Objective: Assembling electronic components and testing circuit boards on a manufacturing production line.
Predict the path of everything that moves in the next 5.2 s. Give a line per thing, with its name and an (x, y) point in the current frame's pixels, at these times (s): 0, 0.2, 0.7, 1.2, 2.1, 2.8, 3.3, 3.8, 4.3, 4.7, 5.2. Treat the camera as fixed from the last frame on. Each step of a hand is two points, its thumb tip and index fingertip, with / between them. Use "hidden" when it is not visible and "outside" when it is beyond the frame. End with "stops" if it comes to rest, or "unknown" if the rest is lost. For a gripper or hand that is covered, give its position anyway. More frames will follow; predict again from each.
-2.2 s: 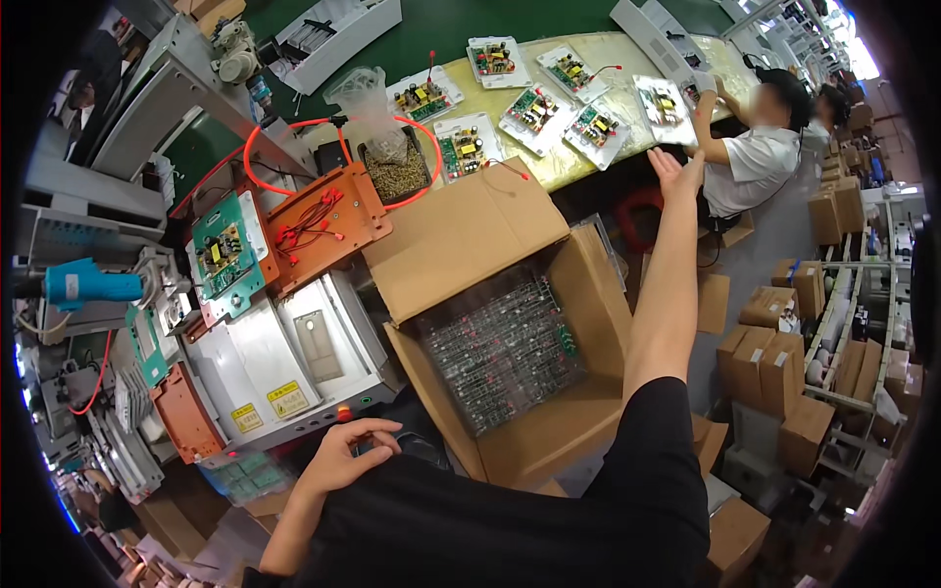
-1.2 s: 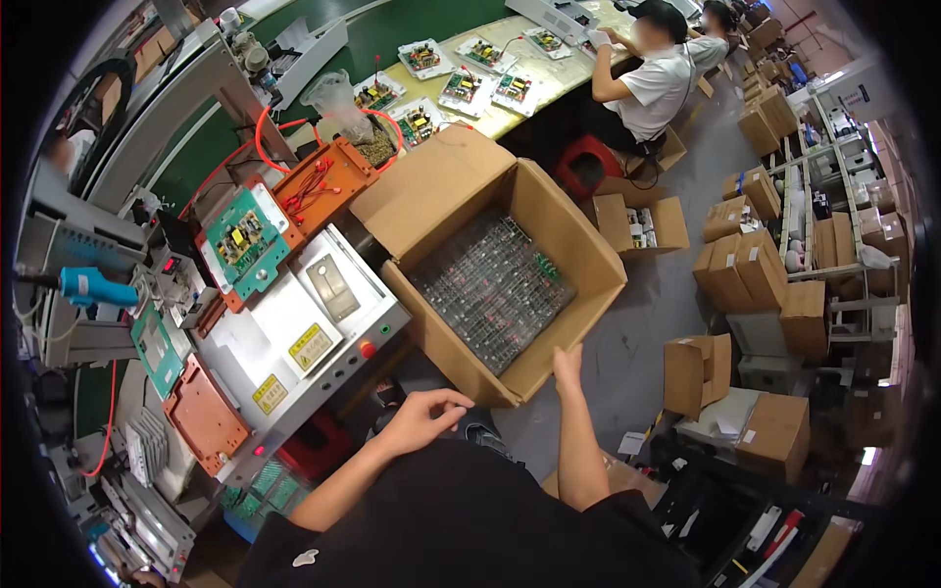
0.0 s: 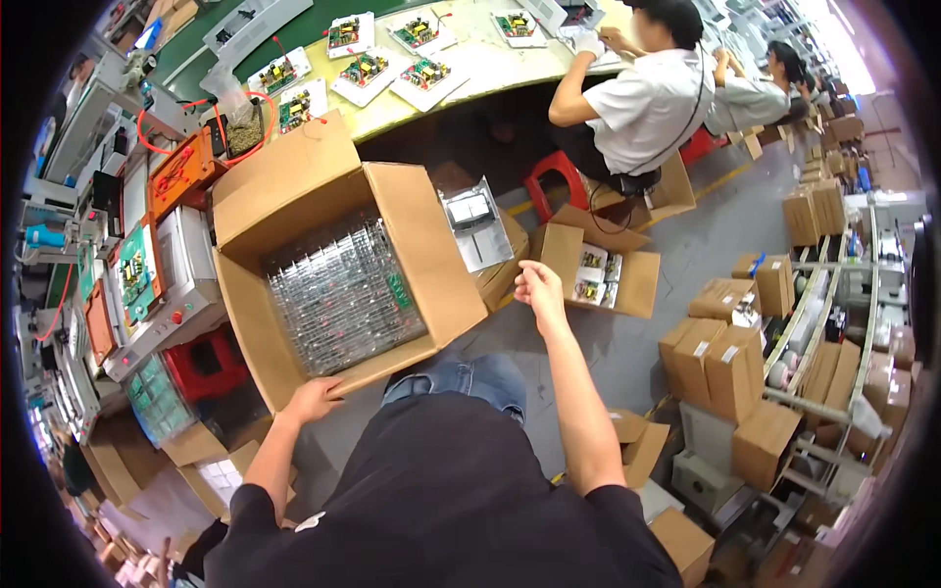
large open cardboard box: (341, 272) (329, 284) (295, 344) (295, 371) (320, 308) (380, 243) (395, 213) stops
left hand: (343, 397)/(344, 374) (395, 327)/(372, 309) (365, 374)/(356, 364) (378, 412)/(367, 408) (400, 335)/(389, 326) (381, 397)/(367, 385) (324, 416)/(314, 402) (256, 429)/(253, 423) (241, 405)/(246, 403) (106, 353)/(98, 343) (78, 361)/(71, 348)
right hand: (527, 265)/(521, 261) (524, 175)/(522, 178) (520, 107)/(524, 133) (533, 130)/(534, 158) (549, 100)/(547, 123) (484, 206)/(485, 172) (269, 259)/(262, 261) (274, 412)/(270, 410) (319, 258)/(315, 247) (308, 209)/(303, 203) (203, 281)/(200, 273)

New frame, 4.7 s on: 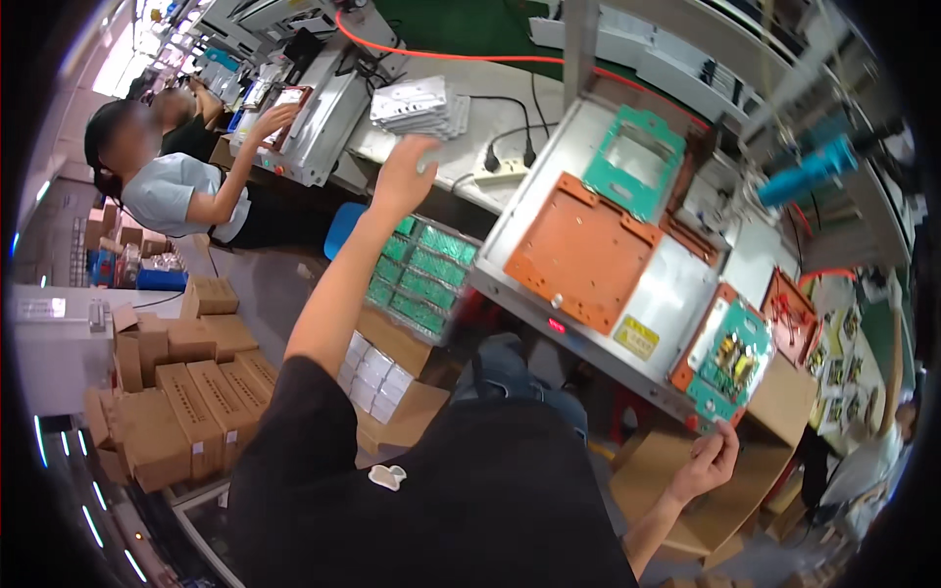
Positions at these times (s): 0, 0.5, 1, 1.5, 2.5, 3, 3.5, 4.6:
white plastic base plate: (409, 100) (403, 103) (565, 252) (564, 245) (587, 253) (592, 243) (577, 235) (577, 235)
left hand: (435, 166)/(439, 148) (379, 106)/(388, 89) (527, 283)/(566, 274) (538, 284)/(557, 269) (581, 306)/(591, 287) (586, 289)/(593, 276) (569, 321)/(591, 315) (546, 401)/(560, 399)
right hand: (724, 440)/(725, 429) (679, 419)/(679, 405) (672, 433)/(673, 421) (695, 214)/(710, 212) (802, 175)/(795, 173) (780, 318)/(780, 306) outside (701, 491)/(703, 487)

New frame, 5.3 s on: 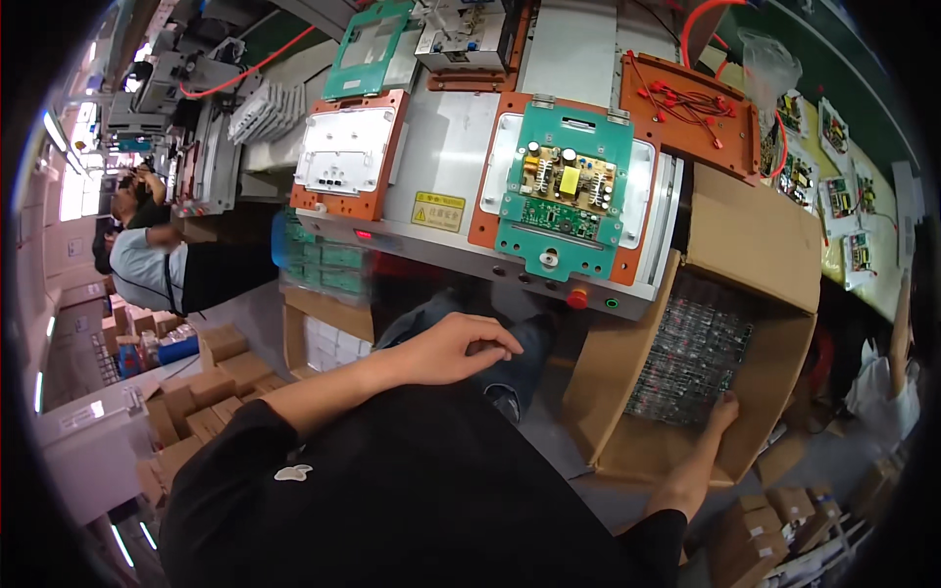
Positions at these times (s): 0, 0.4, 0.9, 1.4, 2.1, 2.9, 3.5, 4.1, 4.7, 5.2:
small green circuit board: hidden hidden (744, 413) (593, 280) (530, 274) (482, 270) (557, 240) hidden hidden hidden
left hand: (502, 355)/(517, 350) (524, 374)/(539, 368) (541, 371)/(556, 367) (555, 274)/(569, 254) (525, 181)/(545, 167) (464, 348)/(466, 341) (507, 429)/(508, 424) (739, 301)/(728, 262) outside (559, 13)/outside
right hand: (720, 393)/(726, 393) (733, 403)/(737, 403) (746, 419)/(746, 420) (601, 298)/(605, 254) (556, 165)/(546, 158) (595, 302)/(595, 304) (583, 252)/(589, 245) (861, 318)/(832, 245) outside unknown

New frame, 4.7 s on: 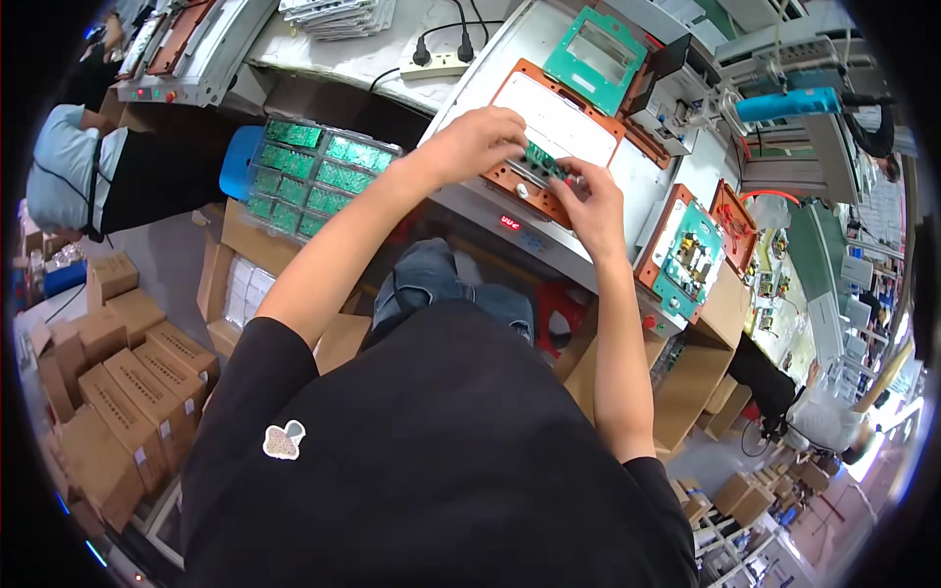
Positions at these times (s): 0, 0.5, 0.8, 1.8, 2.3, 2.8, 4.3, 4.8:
green hinged fixture lid: (595, 57) (595, 57) (567, 63) (489, 142) stops
small green circuit board: (541, 162) (482, 160) stops
power board with yellow transformer: hidden hidden hidden hidden hidden (308, 186) (464, 152) (496, 135)
left hand: (516, 152)/(519, 143) (484, 221)/(482, 201) (495, 208)/(493, 190) (456, 204)/(456, 195) (503, 191)/(511, 182) (340, 191)/(310, 189) (519, 189)/(504, 240) (474, 188)/(482, 167)
right hand: (556, 183)/(563, 163) (582, 104)/(584, 89) (606, 44)/(617, 31) (512, 219)/(497, 201) (541, 216)/(521, 193) (544, 274)/(531, 275) (507, 261)/(504, 214) (495, 203)/(513, 184)

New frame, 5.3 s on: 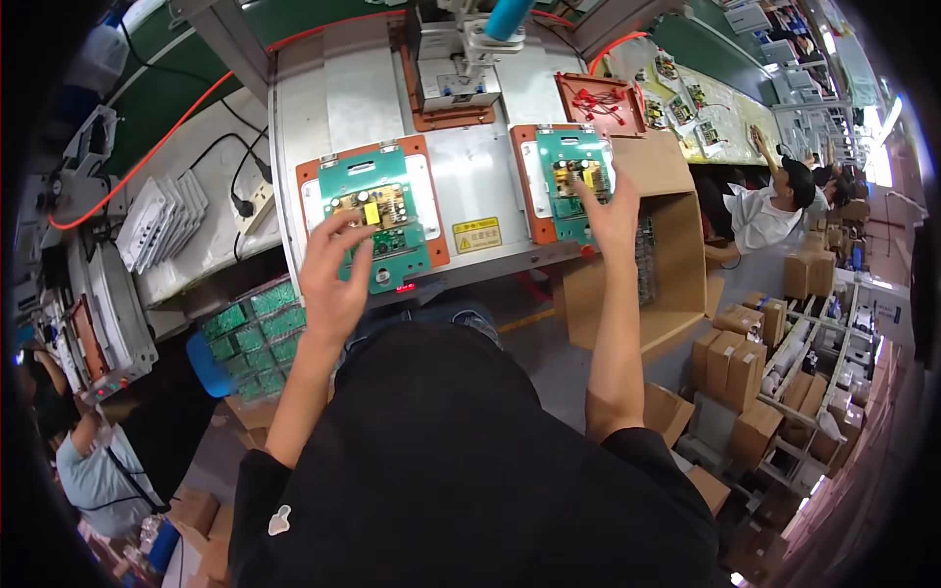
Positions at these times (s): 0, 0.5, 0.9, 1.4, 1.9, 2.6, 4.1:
left hand: (368, 244)/(367, 230) (497, 252)/(506, 239) (475, 255)/(482, 242) (504, 218)/(509, 209) unknown
right hand: (582, 182)/(605, 163) (545, 226)/(551, 217) (521, 212)/(527, 201) (568, 199)/(569, 193) (570, 182)/(569, 176) (527, 287)/(527, 277) (586, 271)/(567, 225)

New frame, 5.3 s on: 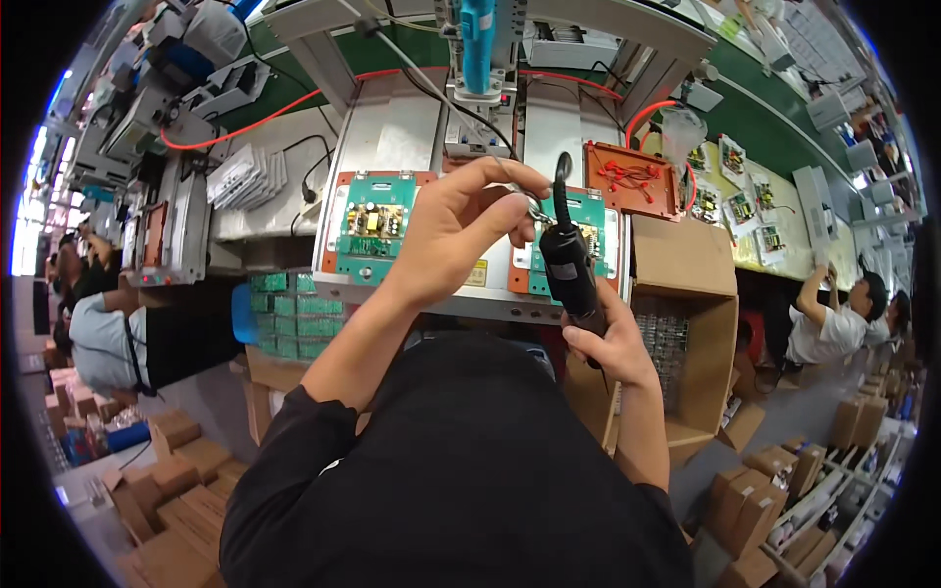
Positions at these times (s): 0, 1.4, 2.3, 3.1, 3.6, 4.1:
black electric screwdriver: (573, 282) (546, 258) (517, 225) (448, 189) (428, 185) (428, 180)
metal hook on hanging cord: (532, 206) (472, 178) (439, 156) (345, 126) (323, 121) (355, 88)
left hand: (517, 197)/(536, 180) (481, 201)/(476, 176) (425, 150)/(421, 152) (332, 122)/(353, 116) (305, 137)/(319, 142) (343, 142)/(365, 155)
right hand: (566, 335)/(568, 286) (590, 282)/(539, 293) (541, 267)/(516, 241) (484, 223)/(470, 203) (466, 213)/(450, 204) (466, 215)/(450, 208)

